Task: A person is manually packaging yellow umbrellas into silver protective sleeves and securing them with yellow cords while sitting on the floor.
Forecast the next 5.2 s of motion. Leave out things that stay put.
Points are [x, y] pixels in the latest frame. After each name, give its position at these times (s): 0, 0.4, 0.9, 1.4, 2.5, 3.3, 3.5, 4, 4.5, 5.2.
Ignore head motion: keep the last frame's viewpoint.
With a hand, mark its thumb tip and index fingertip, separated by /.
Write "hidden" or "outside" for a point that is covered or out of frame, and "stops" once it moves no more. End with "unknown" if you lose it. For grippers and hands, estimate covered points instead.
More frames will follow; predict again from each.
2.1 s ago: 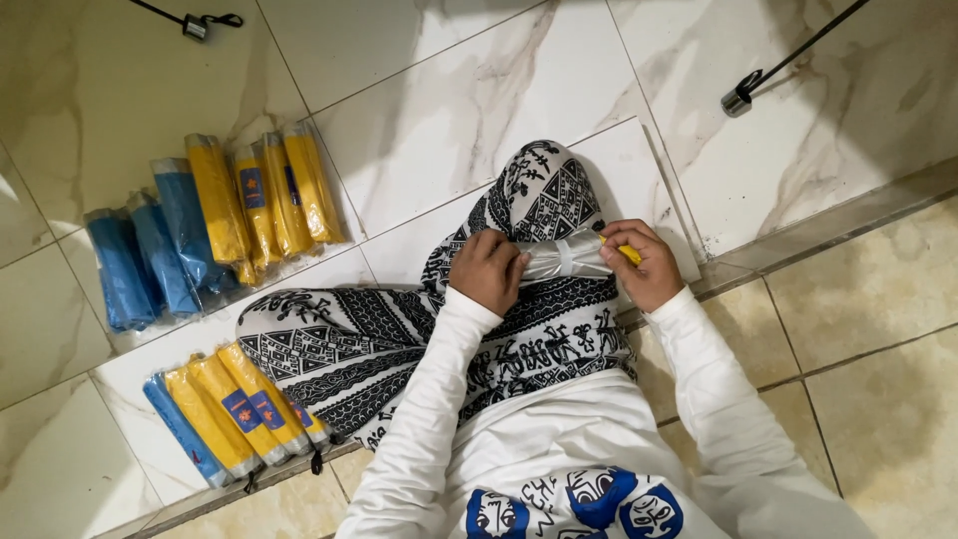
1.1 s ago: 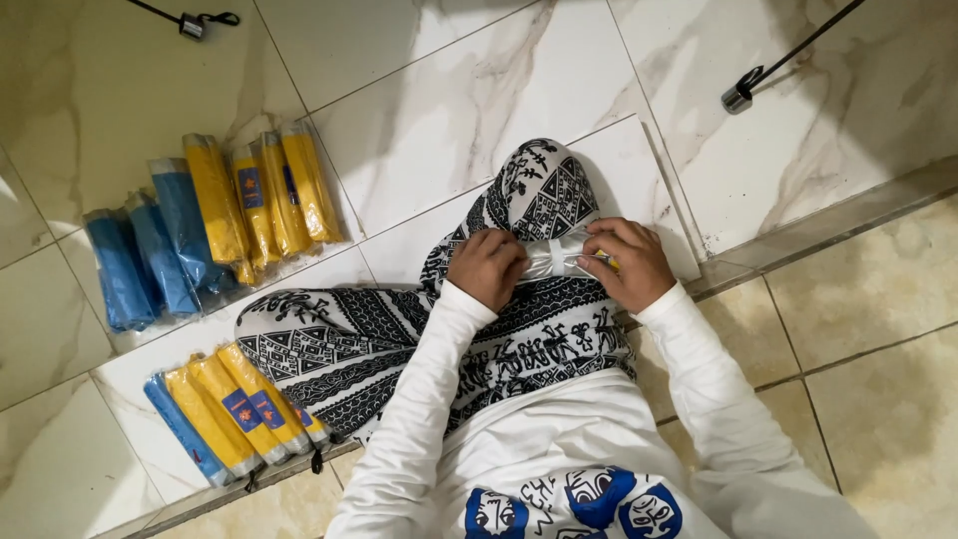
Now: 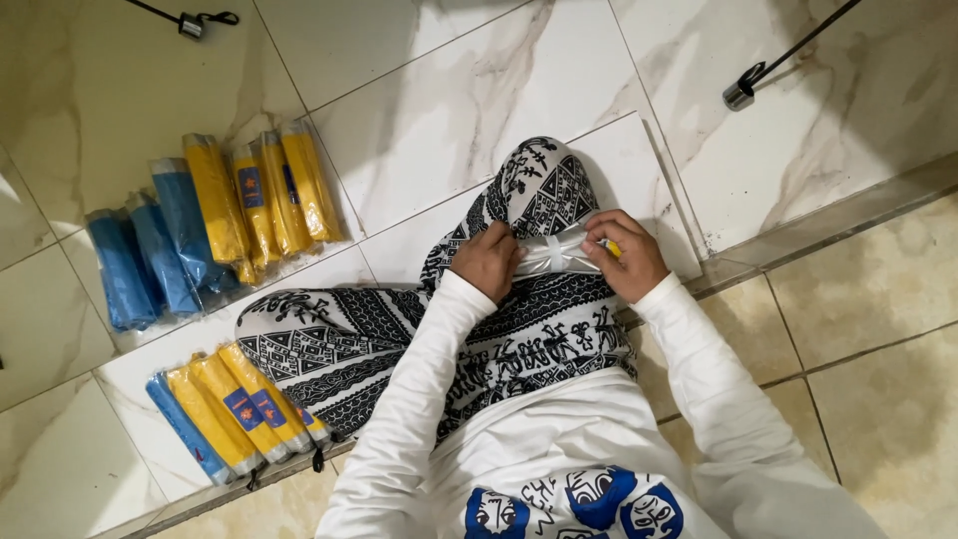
right hand: [584, 243]/[589, 245] [587, 245]/[591, 243] [592, 240]/[597, 245] [592, 239]/[599, 245] [591, 239]/[600, 243] [595, 233]/[605, 242] [594, 235]/[602, 239] [590, 233]/[598, 239] [585, 234]/[594, 238] [596, 235]/[605, 232]

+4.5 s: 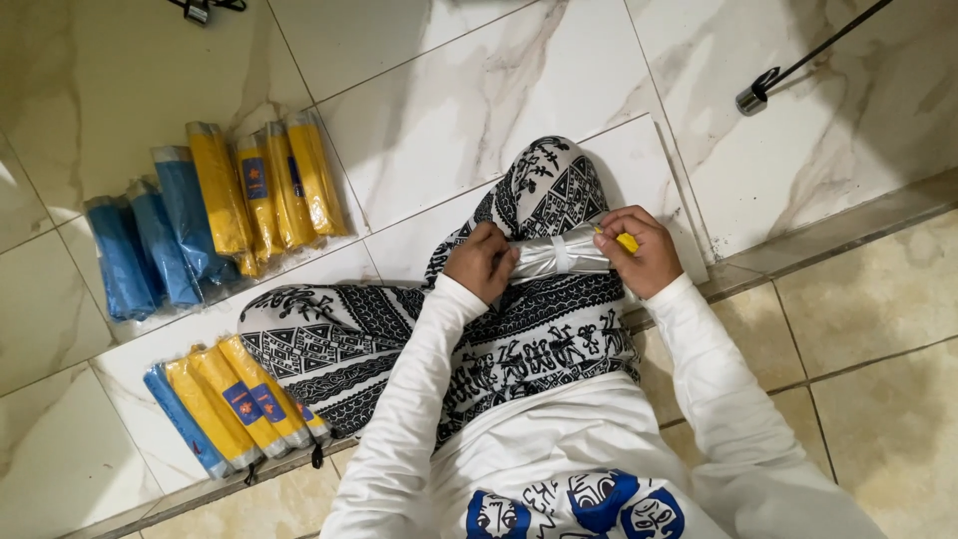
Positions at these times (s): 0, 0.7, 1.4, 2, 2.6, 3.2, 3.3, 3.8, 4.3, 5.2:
left hand: [515, 254]/[505, 256] [532, 259]/[526, 243] [530, 258]/[521, 259] [526, 251]/[513, 257] [527, 249]/[517, 253] [536, 259]/[522, 262] [533, 257]/[520, 262] [530, 253]/[516, 260] [530, 253]/[515, 258] [534, 259]/[520, 264]
right hand: [596, 238]/[606, 242] [608, 240]/[617, 237] [605, 263]/[610, 251] [612, 253]/[617, 255] [610, 250]/[613, 250] [611, 266]/[614, 259] [611, 265]/[618, 260] [613, 253]/[620, 256] [618, 243]/[621, 234] [611, 254]/[616, 254]

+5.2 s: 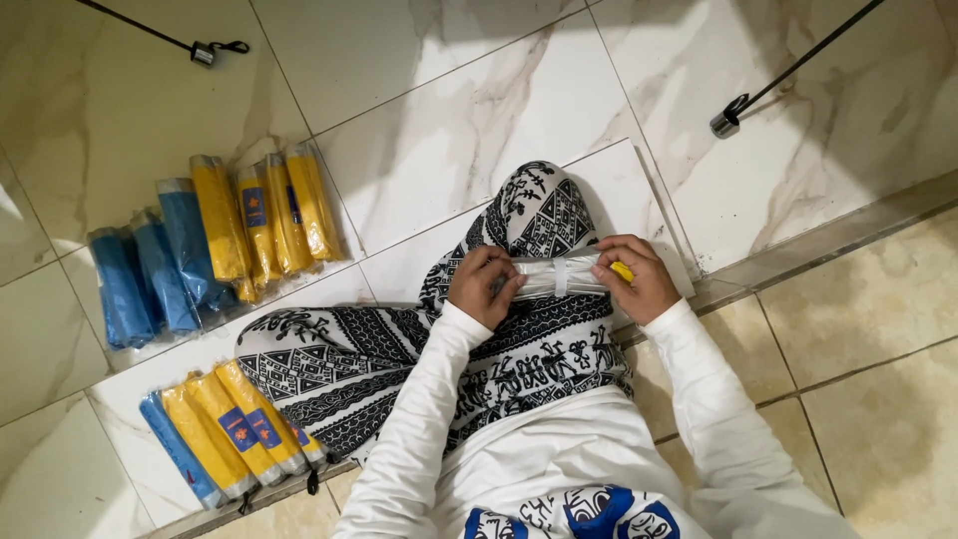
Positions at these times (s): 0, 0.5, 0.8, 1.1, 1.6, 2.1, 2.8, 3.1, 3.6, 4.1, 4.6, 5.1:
left hand: [522, 275]/[510, 281] [523, 270]/[513, 273] [523, 273]/[512, 277] [525, 272]/[515, 275] [518, 271]/[509, 275] [521, 266]/[510, 271] [517, 267]/[508, 272] [512, 260]/[507, 261] [522, 279]/[514, 276] [521, 270]/[510, 272] stops
right hand: [596, 269]/[601, 269] [600, 263]/[604, 266] [587, 273]/[594, 269] [591, 267]/[598, 270] [592, 265]/[597, 265] [595, 262]/[601, 261] [597, 259]/[606, 264] [591, 254]/[605, 259] [590, 277]/[594, 264] [594, 273]/[601, 272] [596, 269]/[603, 268] [596, 260]/[601, 249]

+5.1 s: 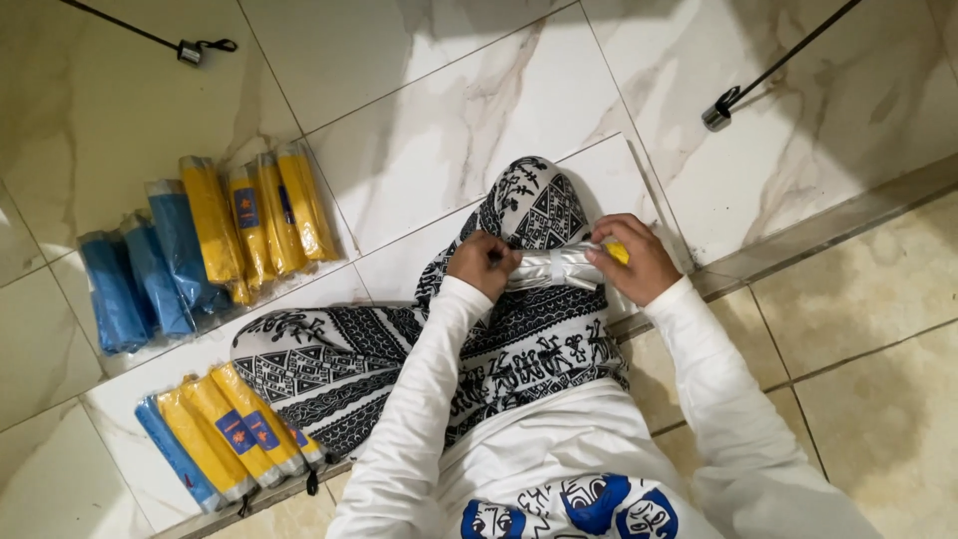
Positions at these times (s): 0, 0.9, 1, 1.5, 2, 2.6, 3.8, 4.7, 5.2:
folded silver and yellow umbrella: [558, 266] [560, 275] [559, 274] [558, 274] [561, 272] [560, 270] [561, 270] [580, 246] [586, 244]
left hand: [520, 257]/[507, 262] [521, 268]/[511, 272] [521, 268]/[510, 271] [520, 283]/[512, 280] [521, 271]/[513, 272] [516, 267]/[507, 271] [529, 292]/[515, 283] [532, 290]/[521, 269] [580, 291]/[548, 235]
right hand: [591, 255]/[595, 245] [595, 266]/[600, 257] [593, 263]/[599, 249] [584, 285]/[593, 276] [593, 267]/[598, 270] [591, 264]/[596, 264] [582, 286]/[594, 275] [613, 243]/[650, 191] [573, 268]/[605, 221]

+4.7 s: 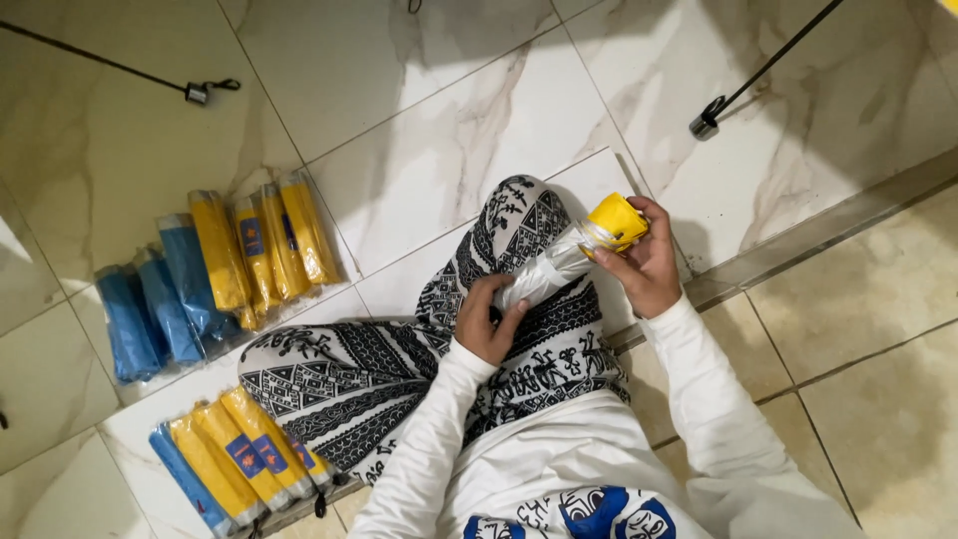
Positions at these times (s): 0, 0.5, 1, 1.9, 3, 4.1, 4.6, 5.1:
folded silver and yellow umbrella: [569, 256] [567, 254] [566, 258] [553, 237] [564, 238] [578, 235] [569, 234] [562, 235]
left hand: [524, 301]/[513, 280] [564, 300]/[530, 247] [553, 301]/[552, 277] [565, 260]/[552, 256] [569, 270]/[561, 253] [558, 262]/[549, 244] [559, 265]/[539, 267] [554, 264]/[539, 281]
right hand: [600, 252]/[634, 201] [557, 278]/[583, 232] [570, 291]/[570, 241] [555, 266]/[549, 228] [563, 267]/[567, 226] [571, 269]/[586, 223] [563, 265]/[573, 224] [567, 262]/[563, 221]

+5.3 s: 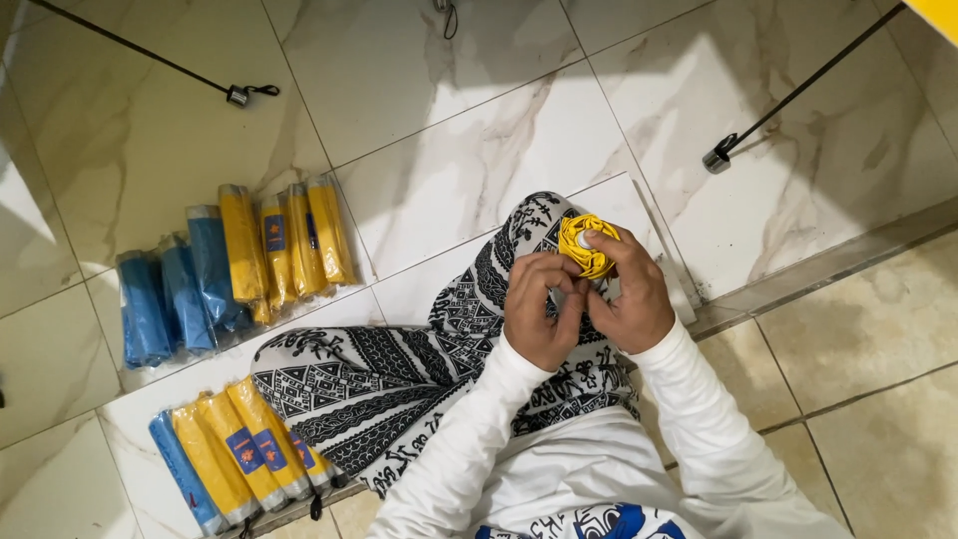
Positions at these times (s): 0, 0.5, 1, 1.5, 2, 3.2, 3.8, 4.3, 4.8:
folded silver and yellow umbrella: [587, 250] [587, 259] [606, 263] [598, 259] [589, 254] [587, 252] [581, 256] [593, 253] [589, 235]
left hand: [578, 277]/[569, 296] [565, 266]/[572, 254] [580, 266]/[584, 265] [580, 285]/[577, 270] [576, 283]/[572, 277] [589, 290]/[590, 276] [576, 284]/[566, 275] [581, 273]/[573, 265] [578, 260]/[570, 249]
right hand: [589, 278]/[588, 238] [576, 287]/[594, 251] [589, 286]/[616, 257] [589, 288]/[605, 255] [583, 288]/[594, 245] [586, 258]/[588, 245] [593, 283]/[587, 251] [598, 293]/[599, 236] [585, 271]/[588, 222]

